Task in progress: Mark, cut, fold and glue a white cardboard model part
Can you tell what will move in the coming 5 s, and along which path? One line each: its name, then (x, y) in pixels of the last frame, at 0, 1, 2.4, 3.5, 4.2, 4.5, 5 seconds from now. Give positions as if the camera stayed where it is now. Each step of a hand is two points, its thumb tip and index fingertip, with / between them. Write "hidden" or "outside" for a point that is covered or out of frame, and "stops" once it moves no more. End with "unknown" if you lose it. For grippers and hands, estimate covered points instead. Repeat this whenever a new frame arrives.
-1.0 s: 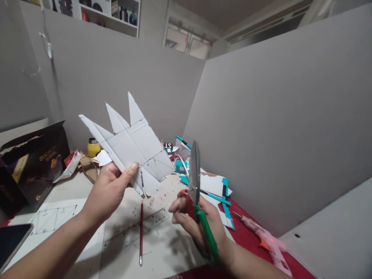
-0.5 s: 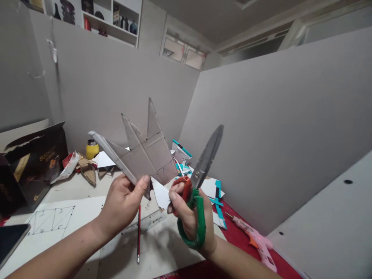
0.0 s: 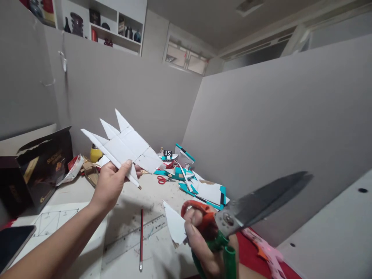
white spiked cardboard cutout: (126, 147) (154, 164) (126, 139) (136, 150) stops
large green and orange scissors: (227, 223) (192, 192) (171, 223) stops
teal and white triangular cardboard scrap: (175, 223) (164, 244) stops
left hand: (134, 160)/(136, 165) (153, 178)/(154, 186) (147, 173)/(145, 173) (156, 180)/(155, 184) stops
right hand: (187, 219)/(192, 223) (175, 195)/(177, 200) (167, 246)/(167, 233) (165, 239)/(164, 235) (166, 241)/(166, 239) (167, 238)/(167, 239) (164, 238)/(168, 242)

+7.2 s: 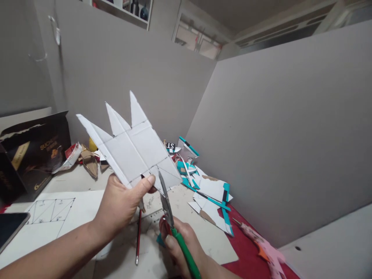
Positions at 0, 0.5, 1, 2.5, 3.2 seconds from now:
white spiked cardboard cutout: (134, 153) (135, 155) (132, 155) (135, 156) (113, 139)
left hand: (153, 177)/(153, 184) (156, 180)/(156, 190) (152, 171)/(148, 181) (153, 173)/(151, 181) (138, 160)/(135, 167)
right hand: (163, 237)/(166, 241) (165, 234)/(161, 238) (165, 242)/(170, 242) (170, 239)/(176, 244) (166, 250)/(173, 239)

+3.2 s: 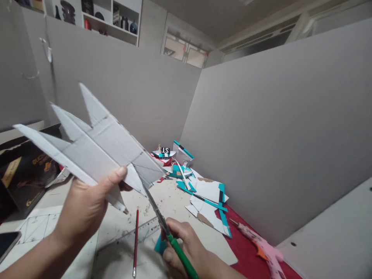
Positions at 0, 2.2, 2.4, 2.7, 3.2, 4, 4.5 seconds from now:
white spiked cardboard cutout: (103, 151) (120, 126) (123, 132) (127, 137) stops
left hand: (128, 170)/(126, 177) (141, 174)/(136, 171) (143, 177)/(139, 175) (146, 180)/(142, 178) (146, 182)/(144, 179) stops

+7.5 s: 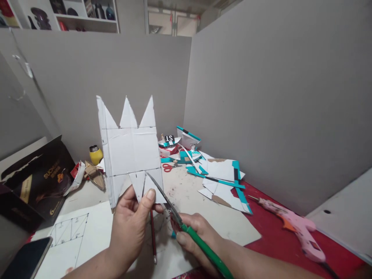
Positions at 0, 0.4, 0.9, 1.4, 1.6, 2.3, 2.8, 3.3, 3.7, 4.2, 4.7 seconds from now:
white spiked cardboard cutout: (133, 150) (134, 152) (133, 153) (133, 152) (147, 137) (126, 158) (127, 158) (112, 152) (96, 148) (126, 161) (156, 178)
large green and orange scissors: (180, 223) (180, 223) (181, 223) (182, 221) (189, 206) (179, 213) (182, 214) (179, 213) (180, 193) (206, 186) (206, 186)
teal and white triangular cardboard scrap: hidden hidden hidden (154, 192) (163, 179) (149, 193) (147, 196) (139, 182) (131, 175) (151, 187) (172, 208)
left hand: (154, 190)/(152, 195) (156, 192)/(154, 195) (156, 192)/(153, 196) (157, 196)/(157, 190) (168, 213)/(168, 192) (140, 176)/(136, 160) (138, 177)/(136, 166) (128, 168)/(123, 163) (117, 163)/(110, 158) (142, 173)/(136, 161) (168, 194)/(165, 187)
right hand: (177, 235)/(168, 241) (177, 239)/(177, 243) (178, 237)/(171, 247) (179, 233)/(171, 243) (181, 214)/(178, 227) (171, 224)/(185, 232) (181, 224)/(197, 239) (178, 228)/(188, 234) (184, 197)/(188, 198) (184, 190)/(182, 177) (182, 208)/(177, 206)

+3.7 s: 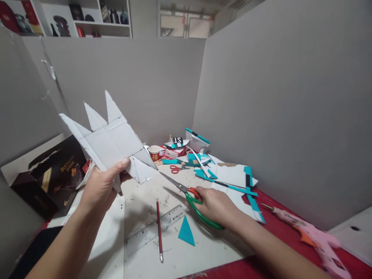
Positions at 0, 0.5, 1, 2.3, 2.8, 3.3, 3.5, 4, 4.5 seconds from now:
white spiked cardboard cutout: (113, 145) (138, 158) (165, 177) (154, 169) (181, 193) (182, 201) (182, 204) (186, 188) (179, 190)
large green and orange scissors: (189, 194) (206, 195) stops
teal and white triangular cardboard scrap: (143, 172) (161, 185) (181, 207) (195, 184) hidden hidden hidden hidden hidden
left hand: (131, 160)/(124, 154) (153, 171)/(147, 160) (177, 193)/(174, 187) (164, 185)/(162, 183) (183, 202)/(180, 209) (176, 192)/(178, 192) (177, 196)/(178, 194) (164, 180)/(159, 169) (169, 211)/(178, 206)
right hand: (193, 198)/(196, 200) (193, 192)/(191, 178) (192, 208)/(186, 205) (198, 190)/(200, 194) (187, 189)/(187, 198) (186, 198)/(188, 203) (184, 202)/(188, 207) (193, 186)/(191, 183) (185, 206)/(181, 199)

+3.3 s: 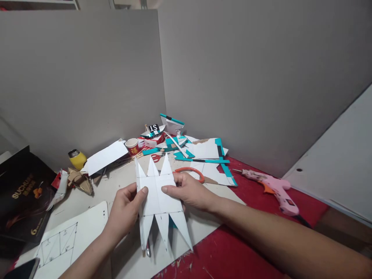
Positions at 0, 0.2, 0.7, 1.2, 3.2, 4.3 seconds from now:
white spiked cardboard cutout: (158, 194) (159, 197) (161, 178) (155, 183) (113, 196) (112, 195)
red pencil: (148, 248) (148, 248) (148, 248) (148, 248) (148, 248) (141, 242)
clear plastic ruler: (139, 229) (139, 229) (139, 229) (139, 229) (139, 229) (127, 239)
teal and white triangular cardboard scrap: (172, 223) (172, 223) (172, 223) (172, 223) (168, 210) hidden
left hand: (150, 187)/(154, 186) (152, 191)/(155, 187) (135, 178)/(132, 167) (147, 208)/(157, 200) (107, 219)/(111, 207) (104, 220)/(108, 208)
right hand: (161, 190)/(166, 194) (161, 194)/(166, 198) (166, 176)/(166, 173) (161, 198)/(158, 191) (176, 202)/(172, 206) (144, 227)/(138, 228)

